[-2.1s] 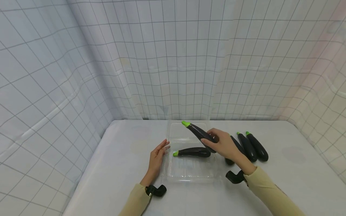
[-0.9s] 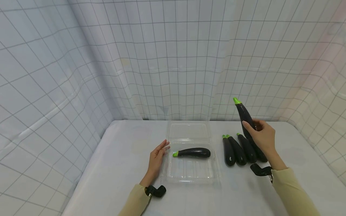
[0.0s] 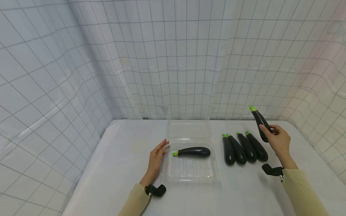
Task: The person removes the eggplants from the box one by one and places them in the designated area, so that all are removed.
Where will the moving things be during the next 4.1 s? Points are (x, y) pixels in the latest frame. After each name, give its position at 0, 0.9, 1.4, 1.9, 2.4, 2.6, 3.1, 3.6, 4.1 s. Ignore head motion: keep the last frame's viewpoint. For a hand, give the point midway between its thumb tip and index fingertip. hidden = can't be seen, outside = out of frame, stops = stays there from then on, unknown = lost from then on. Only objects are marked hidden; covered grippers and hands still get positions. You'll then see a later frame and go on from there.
dark purple eggplant with green stem: (262, 124) (265, 137) (264, 141) (264, 142) (264, 142) (264, 142) (263, 143) (265, 145) (265, 145)
right hand: (260, 126) (263, 139) (264, 143) (264, 145) (263, 145) (263, 146) (263, 143) (258, 133) (224, 129)

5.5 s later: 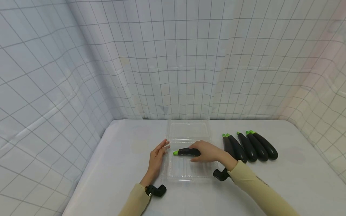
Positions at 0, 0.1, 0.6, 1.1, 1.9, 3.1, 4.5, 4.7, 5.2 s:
dark purple eggplant with green stem: (192, 152) (192, 152) (192, 154) (193, 155) (191, 154) (191, 149) (204, 130) (209, 126) (222, 120)
right hand: (185, 154) (185, 154) (188, 154) (188, 157) (186, 155) (185, 150) (199, 132) (204, 128) (218, 123)

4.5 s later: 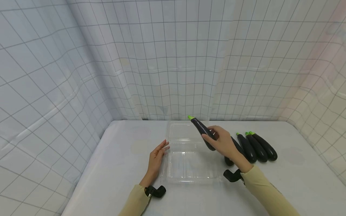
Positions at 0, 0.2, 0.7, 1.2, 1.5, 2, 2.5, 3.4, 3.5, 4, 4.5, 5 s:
dark purple eggplant with green stem: (203, 131) (209, 126) (221, 121) (237, 116) (244, 116) (260, 119) (271, 124) (275, 134) (275, 135) (274, 137) (273, 139) (272, 140)
right hand: (199, 132) (204, 129) (218, 123) (234, 119) (241, 118) (256, 121) (267, 125) (272, 135) (272, 136) (271, 138) stops

